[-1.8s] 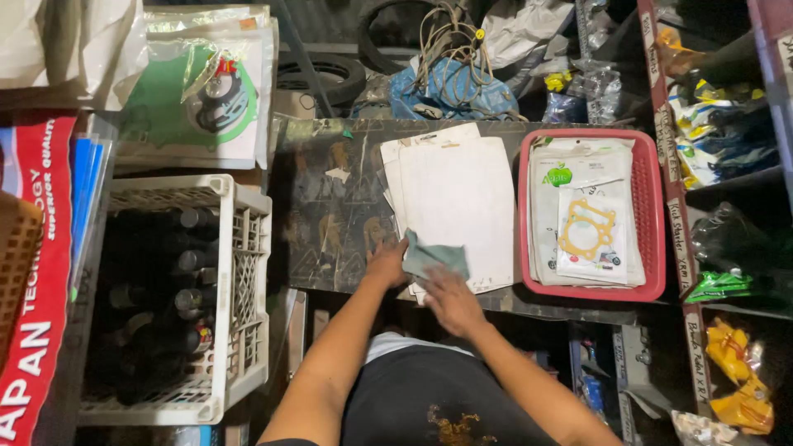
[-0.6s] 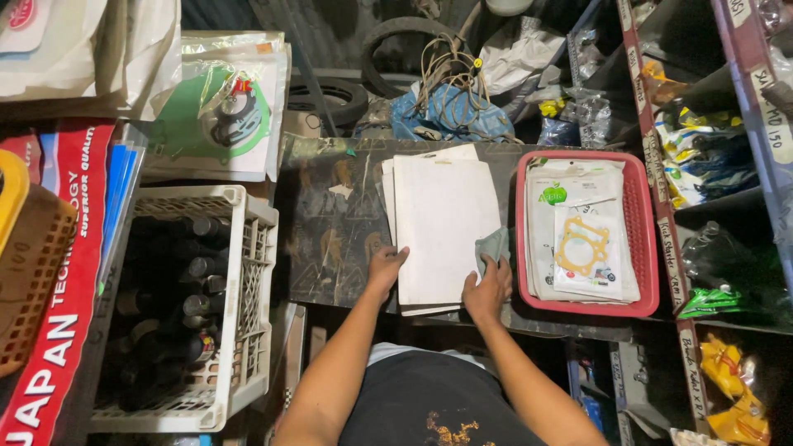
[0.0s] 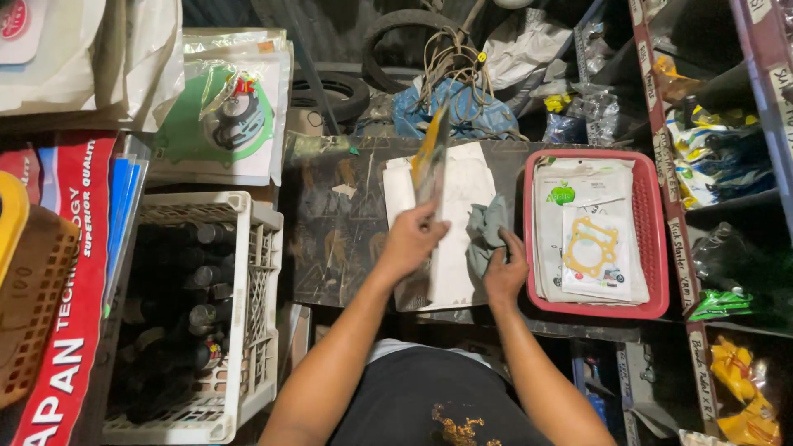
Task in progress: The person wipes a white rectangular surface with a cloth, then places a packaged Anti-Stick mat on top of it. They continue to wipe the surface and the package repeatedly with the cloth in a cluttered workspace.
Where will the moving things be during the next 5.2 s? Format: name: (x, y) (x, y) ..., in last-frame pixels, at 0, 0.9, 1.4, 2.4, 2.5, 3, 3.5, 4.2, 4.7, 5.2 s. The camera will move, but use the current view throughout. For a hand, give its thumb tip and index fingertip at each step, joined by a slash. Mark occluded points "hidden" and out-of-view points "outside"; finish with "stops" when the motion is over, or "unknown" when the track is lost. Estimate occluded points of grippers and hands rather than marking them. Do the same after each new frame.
grey-green cloth: (487, 232) (492, 219) (487, 205) (483, 181) (505, 187) (432, 206) (428, 211) (487, 216) (411, 241) (421, 258)
Anti-Stick gasket package: (430, 192) (438, 243) (452, 257) (450, 257) (452, 252) (468, 262) (467, 260) (461, 247) (443, 225) (436, 227)
left hand: (449, 225)/(448, 220) (400, 244)/(391, 232) (439, 291)/(434, 251) (432, 267)/(435, 254) (424, 272)/(430, 247) (414, 264)/(416, 264) (411, 254)/(417, 254) (407, 260)/(411, 250) (392, 247)/(394, 238) (399, 260)/(397, 257)
right hand: (499, 252)/(499, 230) (469, 258)/(477, 233) (477, 227)/(490, 208) (462, 209)/(467, 200) (472, 209)/(495, 198) (417, 238)/(421, 220) (414, 249)/(419, 230) (449, 245)/(463, 226) (409, 287)/(401, 270) (421, 309)/(411, 290)

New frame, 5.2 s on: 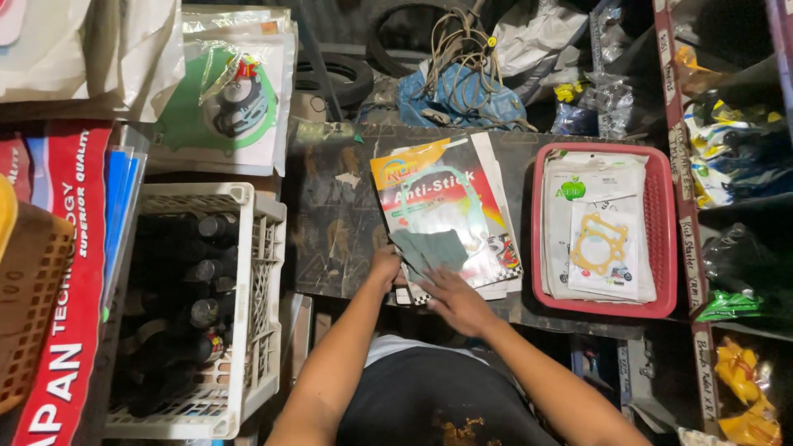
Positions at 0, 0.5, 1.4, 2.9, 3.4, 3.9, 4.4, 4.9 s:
grey-green cloth: (430, 250) (491, 240) hidden (505, 228) stops
Anti-Stick gasket package: (444, 218) (442, 207) (460, 174) (623, 226) (627, 225) (624, 220) (635, 209) (608, 202)
left hand: (405, 250)/(403, 247) (407, 237)/(399, 234) (403, 212)/(405, 202) (594, 263)/(579, 230) (588, 254)/(575, 219) (564, 243)/(532, 216) (575, 243)/(550, 213) (558, 263)/(543, 227)
right hand: (427, 302)/(418, 282) (459, 292)/(460, 268) (533, 228)/(521, 224) (643, 275)/(668, 250) (650, 278)/(657, 261) (684, 272)/(702, 264) (693, 260)/(704, 251) (642, 256)/(647, 233)

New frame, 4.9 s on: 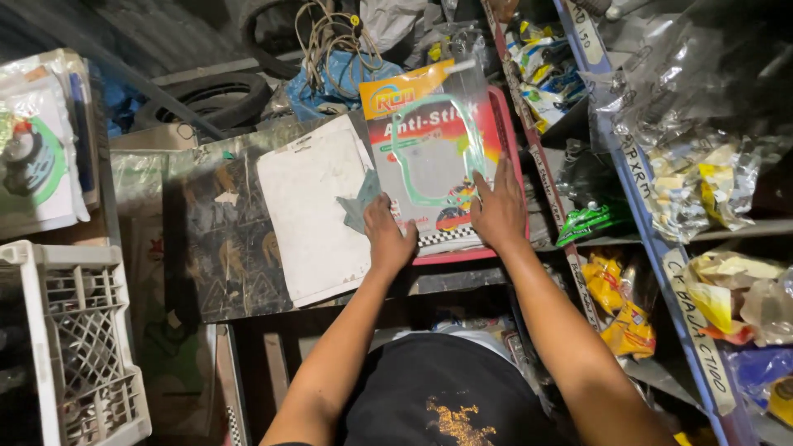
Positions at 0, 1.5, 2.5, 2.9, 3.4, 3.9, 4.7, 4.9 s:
left hand: (414, 225)/(387, 195) (449, 245)/(443, 186) (431, 231)/(414, 196) (404, 227)/(405, 203) (395, 202)/(378, 178) (393, 198)/(382, 183) (342, 219)/(346, 213) (306, 242)/(289, 225)
right hand: (477, 198)/(475, 174) (450, 228)/(455, 188) (449, 218)/(451, 191) (454, 217)/(459, 187) (454, 220)/(464, 189) (452, 222)/(464, 190) (371, 231)/(364, 209) (345, 239)/(350, 208)

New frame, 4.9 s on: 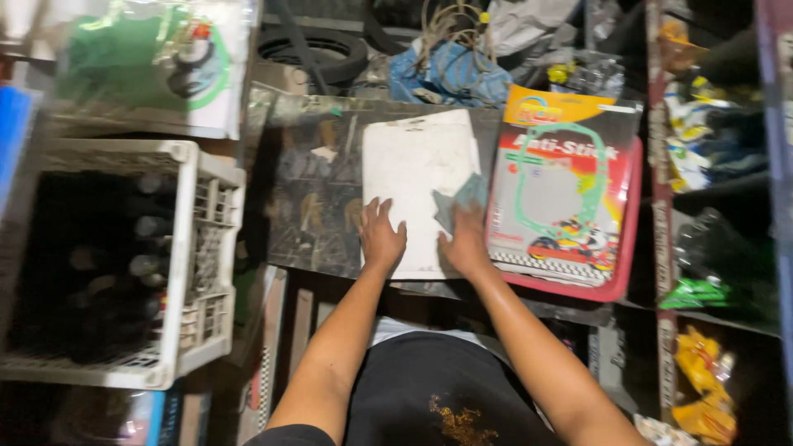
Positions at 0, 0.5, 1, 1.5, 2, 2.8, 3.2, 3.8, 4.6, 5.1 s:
grey-green cloth: (461, 202) (420, 226) (396, 229) (397, 237) (399, 245) (404, 223) (425, 201) (420, 229) (448, 193) (390, 202)
Anti-Stick gasket package: (421, 195) (427, 208) (435, 206) (426, 194) (432, 191) (429, 194) (428, 197) (432, 193) (427, 209) (431, 206)
left hand: (403, 224)/(390, 203) (383, 224)/(374, 214) (381, 226)/(376, 213) (377, 211)/(371, 212) (379, 231)/(376, 219) (382, 218)/(376, 211) (373, 213)/(369, 207) (390, 209)/(380, 202) (395, 224)/(388, 218) (403, 231)/(392, 216)
right hand: (440, 233)/(454, 204) (382, 255)/(388, 225) (381, 256)/(384, 228) (394, 254)/(402, 231) (403, 261)/(393, 243) (391, 252)/(396, 237) (412, 222)/(418, 201) (413, 253)/(414, 224) (427, 209)/(439, 204) (393, 206)/(399, 177)

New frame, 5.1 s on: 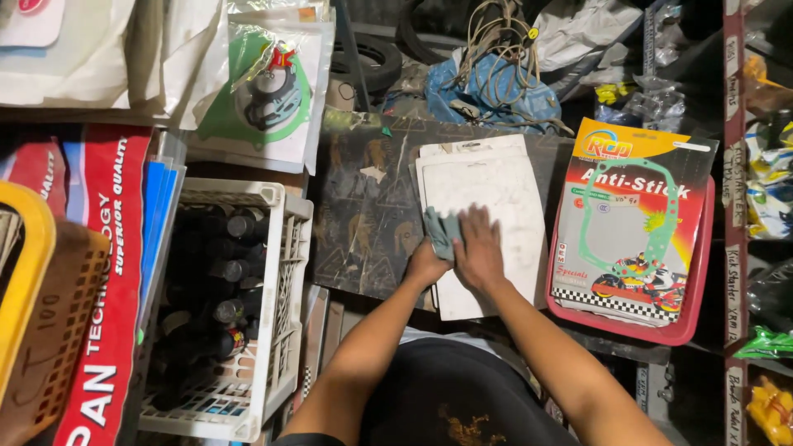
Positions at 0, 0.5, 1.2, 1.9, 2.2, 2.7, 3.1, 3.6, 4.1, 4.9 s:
grey-green cloth: (441, 232) (470, 210) (511, 186) (476, 170) (482, 166) (516, 185) (483, 211) (531, 209) (588, 212) (520, 236)
Anti-Stick gasket package: (482, 235) (483, 232) (486, 230) (486, 229) (485, 228) (480, 230) (487, 234) (525, 231) (513, 201) (472, 213)
left hand: (456, 263)/(440, 244) (465, 266)/(435, 236) (461, 265)/(431, 239) (459, 262)/(427, 237) (458, 262)/(427, 236) (455, 265)/(423, 239) (446, 243)/(438, 246) (488, 217)/(494, 225) (446, 223)/(443, 221) (429, 240)/(422, 241)
right hand: (453, 242)/(460, 212) (473, 217)/(486, 194) (483, 204)/(487, 196) (462, 190)/(464, 169) (460, 188)/(462, 186) (496, 202)/(512, 189) (464, 239)/(468, 217) (527, 247)/(536, 201) (559, 228)/(582, 199) (481, 259)/(497, 237)

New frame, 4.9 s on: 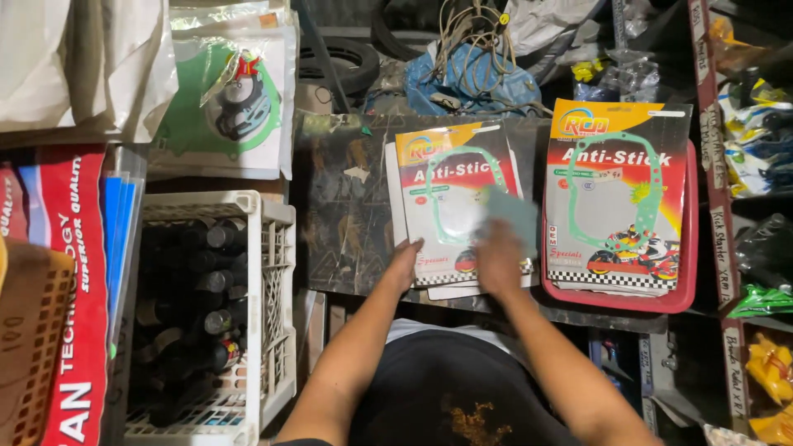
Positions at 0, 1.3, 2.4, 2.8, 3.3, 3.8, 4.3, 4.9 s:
grey-green cloth: (508, 221) (446, 207) (514, 136) (491, 123) (497, 124) (450, 161) (457, 209) (477, 246)
Anti-Stick gasket package: (461, 203) (463, 203) (466, 193) (461, 199) (462, 192) (467, 190) (460, 192) (459, 170)
left hand: (421, 235)/(415, 236) (441, 251)/(427, 230) (447, 241)/(444, 209) (446, 239)/(440, 217) (445, 236)/(440, 212) (444, 238)/(439, 219) (433, 243)/(428, 216) (414, 214)/(410, 203)
right hand: (472, 248)/(486, 224) (444, 237)/(434, 230) (485, 159)/(499, 141) (462, 152)/(465, 131) (470, 152)/(474, 129) (441, 196)/(434, 183) (443, 247)/(436, 229) (466, 252)/(465, 257)

